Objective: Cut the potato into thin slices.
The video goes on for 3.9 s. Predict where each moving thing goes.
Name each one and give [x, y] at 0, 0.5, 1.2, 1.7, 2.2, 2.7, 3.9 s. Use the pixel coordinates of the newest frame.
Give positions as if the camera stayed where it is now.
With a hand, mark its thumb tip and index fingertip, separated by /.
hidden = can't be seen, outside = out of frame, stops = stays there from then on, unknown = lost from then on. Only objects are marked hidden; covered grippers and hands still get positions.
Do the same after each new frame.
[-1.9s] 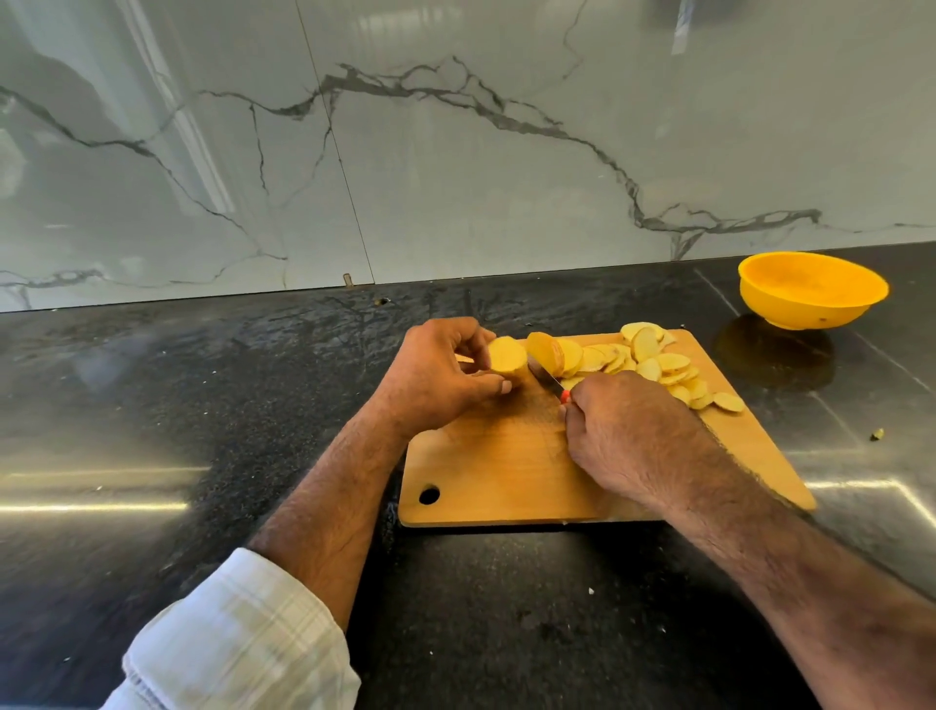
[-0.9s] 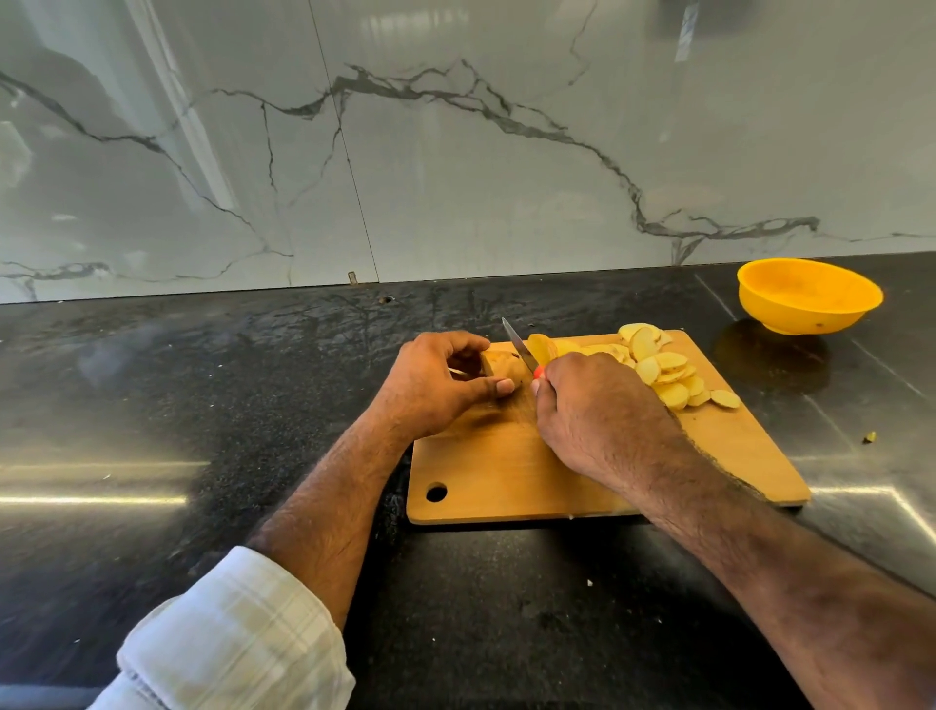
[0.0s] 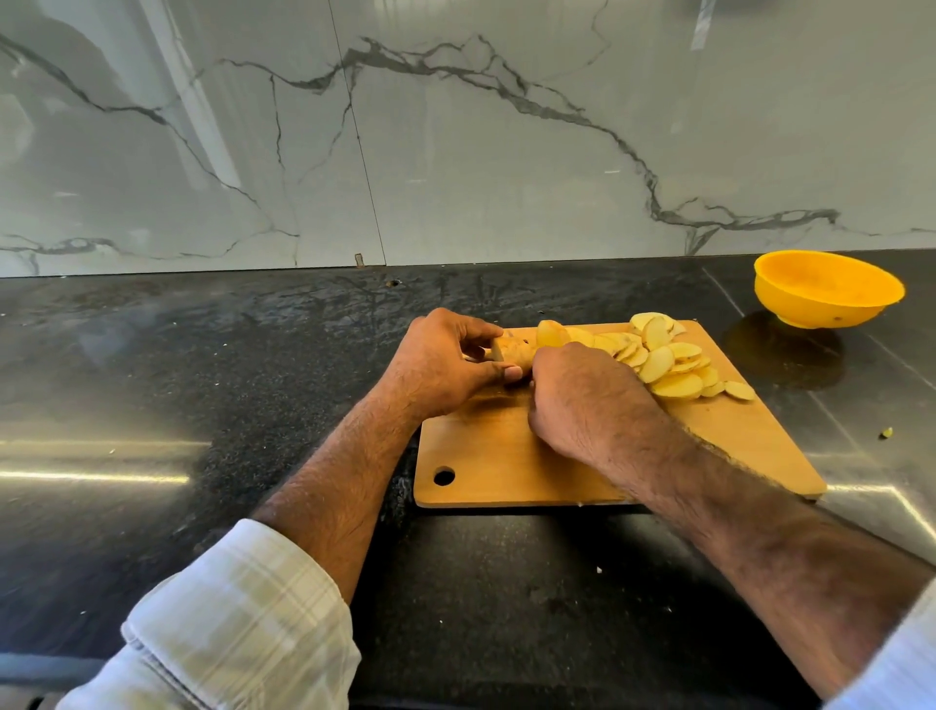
small red-handled knife: [534, 339] [538, 340] [527, 350] [531, 341] [519, 337] [540, 391] [538, 394]
right hand: [530, 411]/[536, 378] [543, 366]/[563, 383] [530, 395]/[543, 372] [538, 375]/[561, 386] [520, 372]/[538, 362] [542, 428]/[551, 407] [536, 444]/[550, 410]

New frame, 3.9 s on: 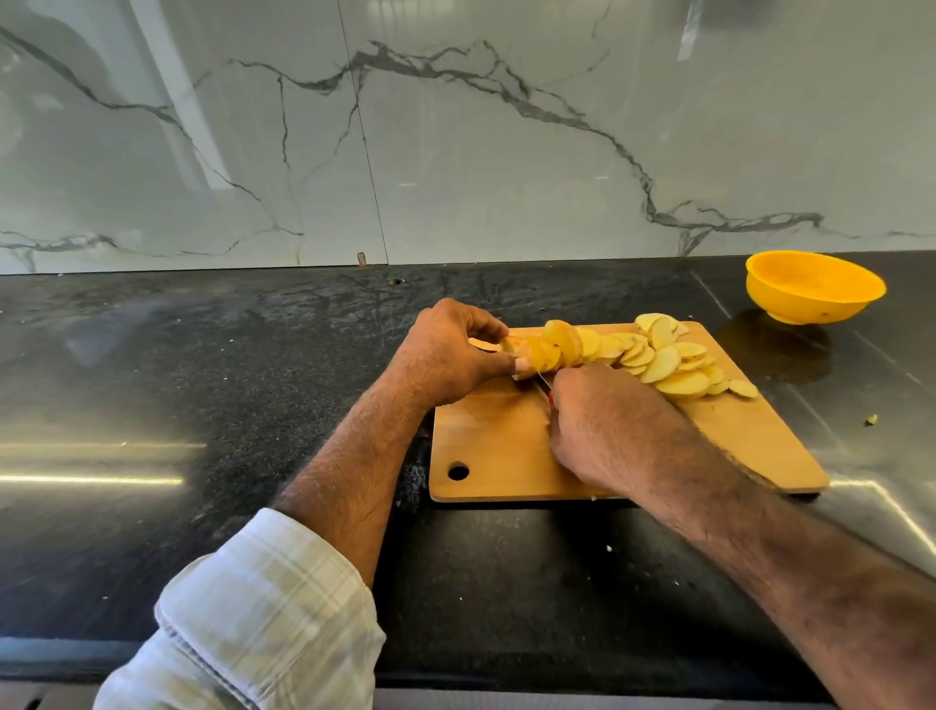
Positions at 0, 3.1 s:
small red-handled knife: [546, 385] [523, 343]
right hand: [545, 432]/[557, 401] [520, 386]/[537, 359]

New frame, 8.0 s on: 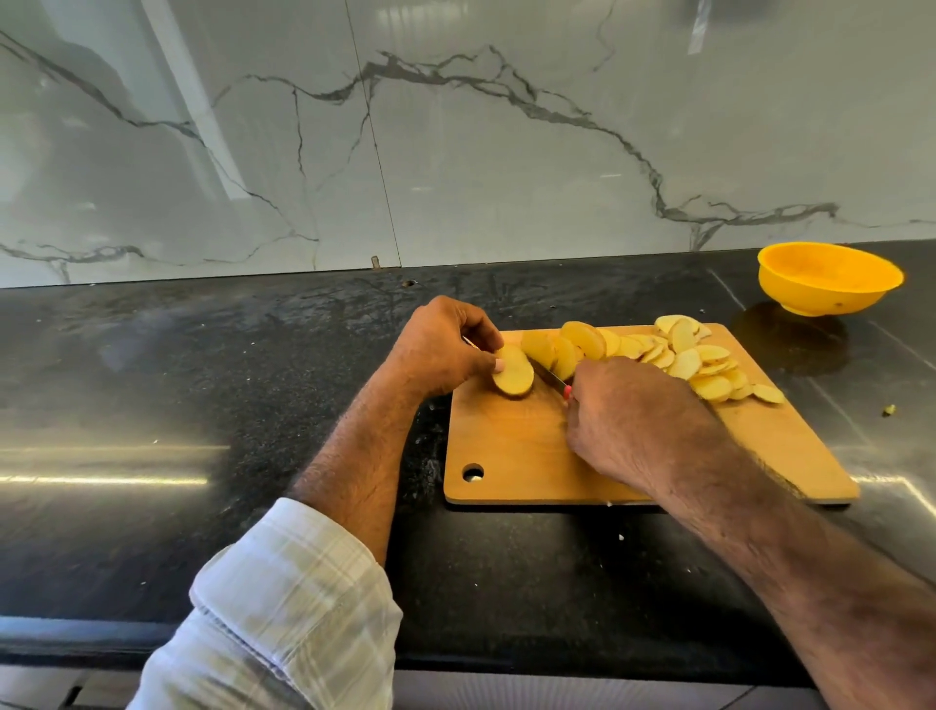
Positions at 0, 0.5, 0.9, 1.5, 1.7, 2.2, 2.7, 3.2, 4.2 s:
small red-handled knife: [553, 381] [560, 373] [555, 362] [586, 361] [580, 366] [556, 369] [547, 367] stops
potato piece: [512, 372] [513, 374] [518, 366] [527, 363] [537, 362] [524, 367] stops
left hand: [502, 365]/[498, 348] [507, 360]/[495, 354] [536, 399]/[511, 353] [541, 382]/[517, 347] [555, 378]/[531, 340] [527, 373]/[518, 345] [533, 374]/[515, 346] stops
right hand: [564, 423]/[579, 404] [570, 399]/[584, 400] [570, 417]/[584, 405] [587, 400]/[609, 393] [593, 386]/[602, 384] [565, 394]/[570, 381] [555, 406]/[567, 394] [560, 406]/[567, 399] [548, 427]/[551, 404]

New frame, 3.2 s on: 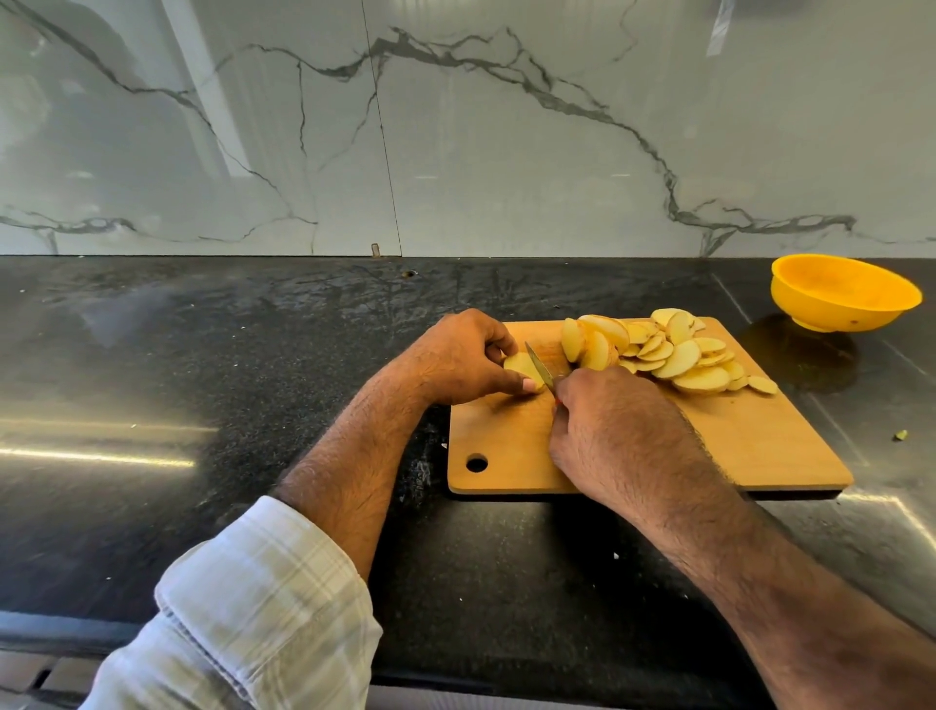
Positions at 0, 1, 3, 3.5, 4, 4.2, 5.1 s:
small red-handled knife: [544, 372] [541, 371] [536, 374] [534, 368] [533, 375] [524, 363] [517, 367]
left hand: [534, 379]/[515, 347] [536, 380]/[515, 348] [519, 381]/[511, 356] [522, 383]/[508, 357] [518, 382]/[508, 359] [515, 384]/[508, 363] [508, 384]/[506, 364]
right hand: [559, 412]/[566, 404] [545, 434]/[550, 409] [545, 424]/[556, 414] [534, 413]/[545, 406] [548, 424]/[558, 417] [530, 423]/[541, 401] [518, 429]/[528, 399]

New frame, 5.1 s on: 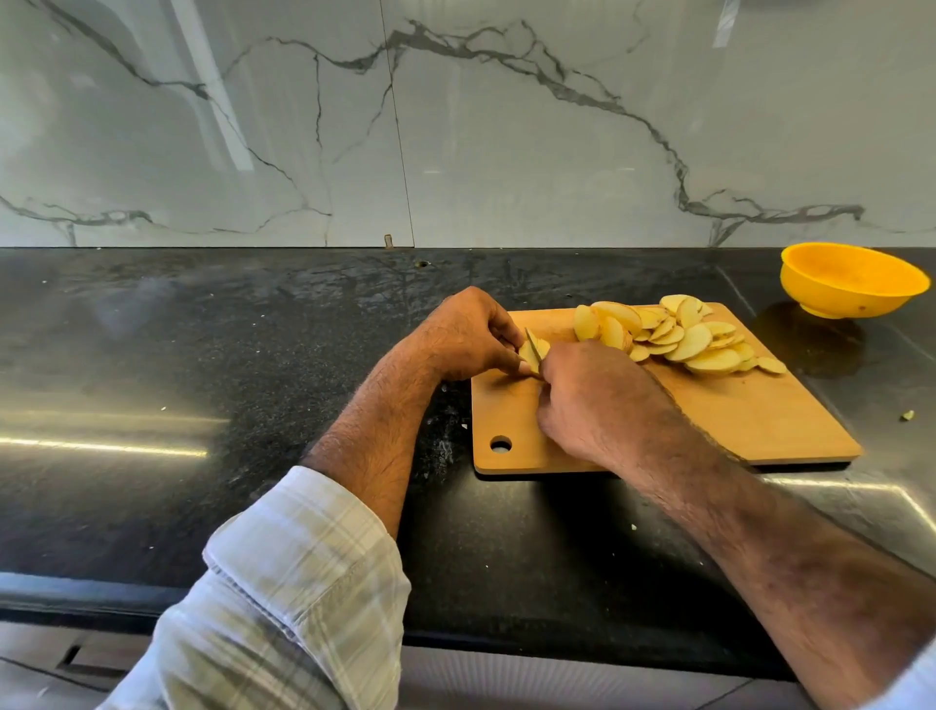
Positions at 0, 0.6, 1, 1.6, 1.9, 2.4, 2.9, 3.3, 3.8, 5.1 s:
small red-handled knife: [535, 350] [526, 343] [530, 357] [529, 366] [576, 367] [583, 382] [624, 371] [617, 374] [612, 376] [609, 376]
left hand: [525, 368]/[522, 350] [520, 365]/[519, 352] [523, 366]/[518, 356] [518, 366]/[517, 361] [528, 313]/[539, 301] [513, 343]/[572, 349] [512, 336]/[560, 336] [517, 328]/[556, 328] [531, 334]/[554, 341] [556, 345]/[560, 344]
right hand: [537, 409]/[545, 382] [524, 430]/[531, 379] [536, 407]/[546, 392] [527, 389]/[533, 373] [576, 386]/[575, 373] [580, 393]/[574, 365] [636, 394]/[625, 370] [629, 395]/[619, 376] [624, 396]/[616, 375] [619, 395]/[614, 378]

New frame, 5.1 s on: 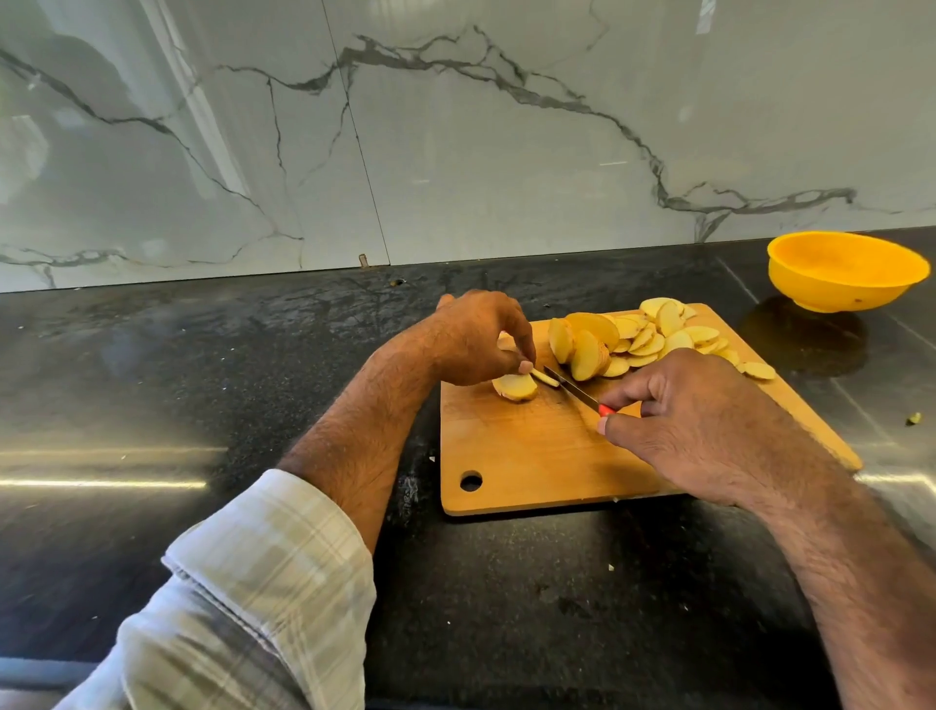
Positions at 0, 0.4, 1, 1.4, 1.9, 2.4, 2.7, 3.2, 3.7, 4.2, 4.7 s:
small red-handled knife: [582, 395] [582, 396] [576, 399] [586, 390] [582, 392] [580, 391] [579, 392] [578, 383] [567, 395] [569, 389] [555, 393]
potato piece: [513, 385] [513, 380] [515, 382] [518, 386] [528, 375] stops
left hand: [530, 363]/[533, 362] [521, 344]/[535, 340] [533, 351]/[504, 344] [541, 378]/[506, 340] [527, 387]/[521, 363] [530, 383]/[527, 379] [531, 385]/[523, 379] [528, 383]/[516, 358] [532, 376]/[524, 343] [530, 378]/[524, 356] [529, 383]/[517, 361]
right hand: [594, 416]/[589, 397] [591, 419]/[587, 398] [589, 420]/[585, 402] [593, 407]/[589, 384] [585, 409]/[583, 386] [582, 409]/[581, 385] [582, 410]/[581, 383] [580, 399]/[579, 371] [567, 406]/[556, 376] [566, 400]/[556, 363] [561, 422]/[566, 413]

